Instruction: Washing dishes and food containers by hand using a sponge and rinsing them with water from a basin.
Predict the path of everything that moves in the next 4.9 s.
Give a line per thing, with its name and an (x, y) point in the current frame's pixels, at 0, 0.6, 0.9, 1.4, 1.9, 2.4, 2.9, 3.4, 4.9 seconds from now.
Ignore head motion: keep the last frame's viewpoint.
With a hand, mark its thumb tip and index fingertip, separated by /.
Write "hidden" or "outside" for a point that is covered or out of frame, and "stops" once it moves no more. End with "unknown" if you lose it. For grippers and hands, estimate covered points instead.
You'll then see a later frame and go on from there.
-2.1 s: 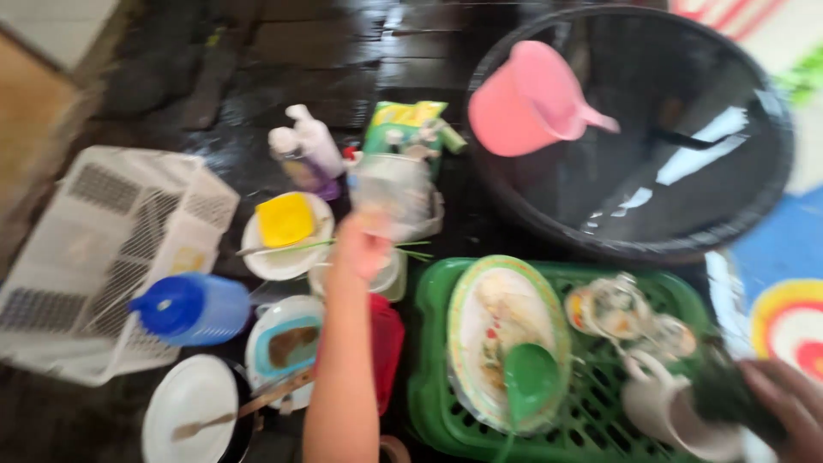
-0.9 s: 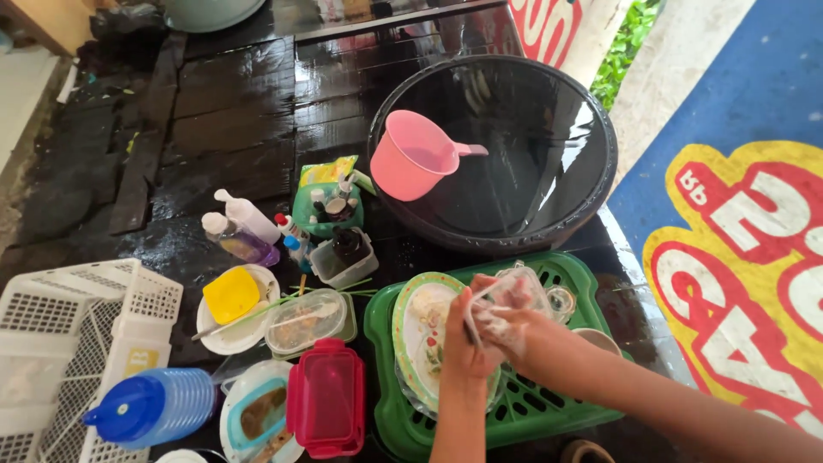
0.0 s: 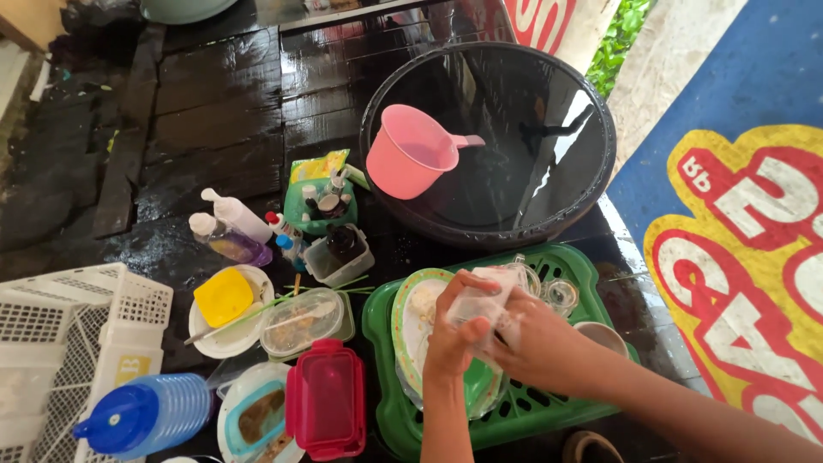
clear square plastic container: (486, 306) (492, 310) (490, 300) (488, 307) (501, 302) (508, 309) (492, 287) (488, 297) (486, 294)
dark green scouring sponge: (478, 334) (475, 341) (481, 317) (473, 321) (480, 325) hidden hidden hidden hidden
left hand: (486, 322)/(491, 293) (458, 307)/(474, 290) (462, 302)/(479, 287) (447, 299)/(472, 286) (460, 296)/(482, 281) (479, 277)/(504, 281) (464, 300)/(486, 268) (467, 276)/(476, 251) (461, 283)/(480, 282)
right hand: (471, 337)/(479, 340) (477, 355)/(470, 352) (496, 322)/(489, 311) (468, 342)/(462, 333) (457, 331)/(458, 322) (514, 340)/(496, 320) (484, 326)/(492, 321) (458, 383)/(470, 291) (496, 298)/(482, 282)

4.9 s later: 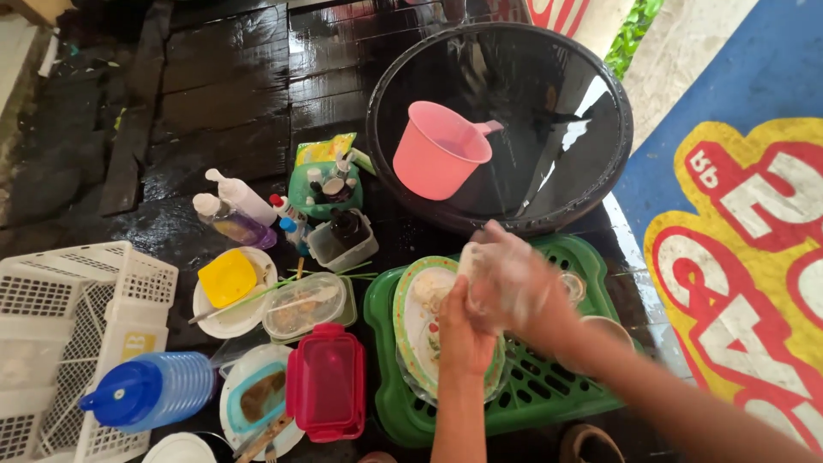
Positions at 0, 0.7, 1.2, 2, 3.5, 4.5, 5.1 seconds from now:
clear square plastic container: (489, 286) (517, 284) (535, 314) (529, 288) (566, 256) (578, 254) (578, 254)
green plastic ladle: (486, 371) (486, 371) (486, 371) (486, 371) (424, 348) (455, 341) (471, 351)
dark green scouring sponge: hidden hidden (535, 287) (537, 270) (602, 243) (457, 298) (472, 326)
left hand: (464, 273)/(483, 274) (506, 287)/(502, 319) (573, 341)/(560, 333) (581, 331)/(587, 326) (416, 399)/(403, 374) (446, 374)/(435, 373) (461, 375)/(452, 373)
right hand: (498, 290)/(484, 274) (502, 289)/(490, 245) (495, 298)/(510, 308) (523, 253)/(516, 283) (575, 236)/(572, 223) (449, 307)/(439, 307) (454, 324)/(462, 333)

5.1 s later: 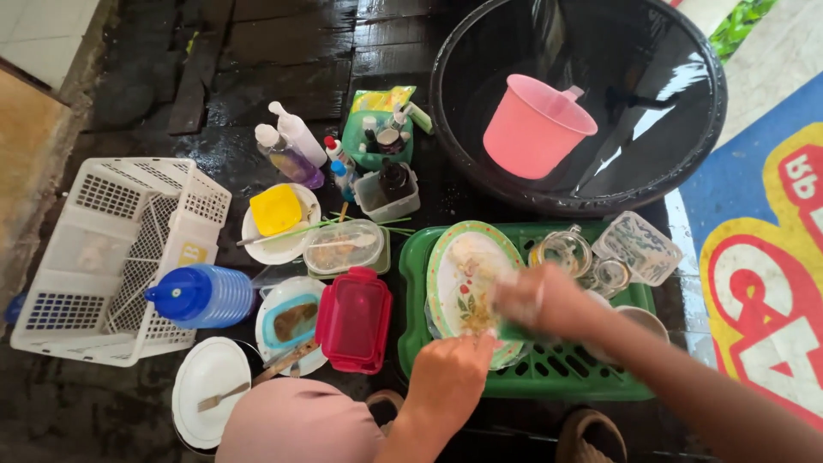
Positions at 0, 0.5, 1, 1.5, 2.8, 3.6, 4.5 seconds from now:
green plastic ladle: (512, 324) (514, 298) (514, 273) (533, 295) (511, 297) (549, 313) (532, 316)
dark green scouring sponge: (514, 301) (537, 264) (514, 307) (558, 246) (519, 274) (555, 263) (528, 264)
left hand: (496, 345)/(487, 342) (487, 326)/(476, 322) (501, 321)/(491, 344) (510, 327)/(503, 363) (508, 328)/(489, 321) (521, 345)/(500, 344) (508, 339)/(490, 348)
right hand: (497, 296)/(502, 306) (523, 240)/(520, 261) (485, 305)/(488, 288) (528, 228)/(538, 262) (529, 314)/(500, 264) (569, 277)/(529, 280) (507, 288)/(499, 229)

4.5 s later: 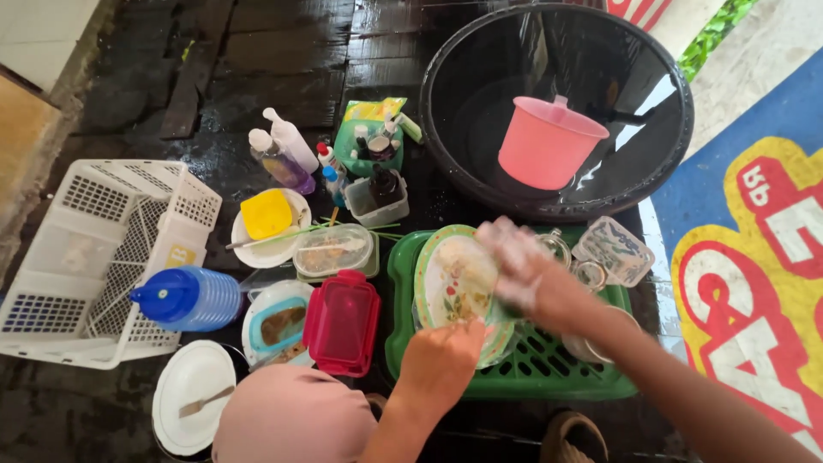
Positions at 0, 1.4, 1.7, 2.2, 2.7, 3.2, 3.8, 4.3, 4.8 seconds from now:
green plastic ladle: (511, 306) (494, 247) (504, 261) (546, 286) (571, 245) (632, 313) (648, 304) (648, 301) (664, 303)
clear glass plate: hidden hidden hidden hidden hidden (502, 368) (440, 355) (434, 324) (501, 303)
dark green scouring sponge: (507, 257) (488, 295) (522, 249) (519, 263) (608, 241) (673, 321) (697, 325) (718, 303) (479, 253)
left hand: (488, 330)/(471, 338) (474, 323)/(465, 303) (494, 332)/(481, 312) (514, 328)/(498, 314) (510, 326)/(503, 287) (422, 334)/(410, 316) (426, 342)/(415, 345) (414, 334)/(407, 283) (475, 316)/(448, 272)
right hand: (487, 279)/(480, 225) (472, 288)/(511, 262) (499, 243)/(511, 238) (493, 253)/(512, 272) (598, 237)/(592, 229) (666, 303)/(661, 300) (672, 324)/(677, 290) (691, 326)/(702, 275) (454, 278)/(474, 207)

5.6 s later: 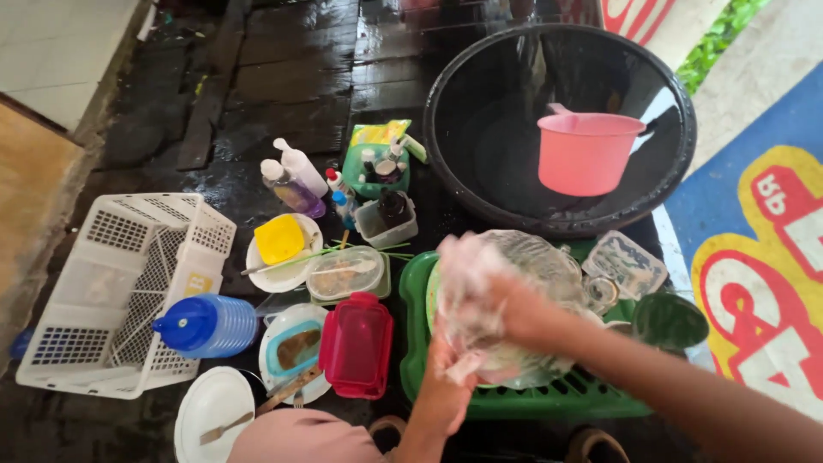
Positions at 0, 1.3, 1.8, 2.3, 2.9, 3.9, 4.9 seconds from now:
clear glass plate: (512, 309) (501, 325) (494, 337) (503, 273) (519, 293) (573, 265) (548, 400)
green-rimmed floral plate: (440, 296) (440, 296) (440, 296) (440, 296) (440, 296) (472, 314) (435, 299)
dark green scouring sponge: (465, 277) (467, 339) (483, 379) (587, 212) (554, 257) (654, 278) (622, 372)
left hand: (485, 350)/(452, 295) (439, 338)/(453, 312) (407, 326)/(437, 299) (470, 330)/(483, 323) (514, 352)/(527, 337) (451, 348)/(428, 334) (407, 341)/(394, 330)
right hand: (453, 304)/(437, 282) (464, 371)/(453, 346) (491, 433)/(435, 382) (546, 202)/(572, 211) (548, 292)/(580, 234) (623, 279)/(604, 244) (590, 372)/(569, 353)

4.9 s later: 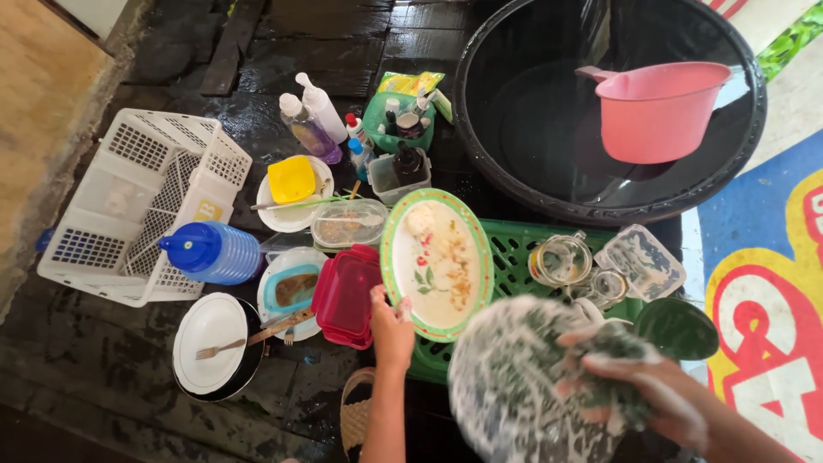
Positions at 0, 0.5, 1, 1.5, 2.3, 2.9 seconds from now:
clear glass plate: (534, 383) (486, 352) (462, 329) stops
green-rimmed floral plate: (437, 264) (417, 246) (479, 256) (633, 292) (792, 331) (811, 343)
dark green scouring sponge: (617, 370) (542, 351) (559, 366) (702, 374) outside outside
left hand: (404, 300)/(393, 287) (381, 284)/(365, 270) (429, 286)/(411, 270) (552, 307)/(537, 282) (666, 306)/(659, 291) (663, 354)/(636, 306)
right hand: (583, 363)/(566, 341) (524, 333)/(514, 328) (532, 354)/(529, 343) (655, 358)/(663, 365) (758, 438)/(794, 398) (805, 421)/(810, 408)

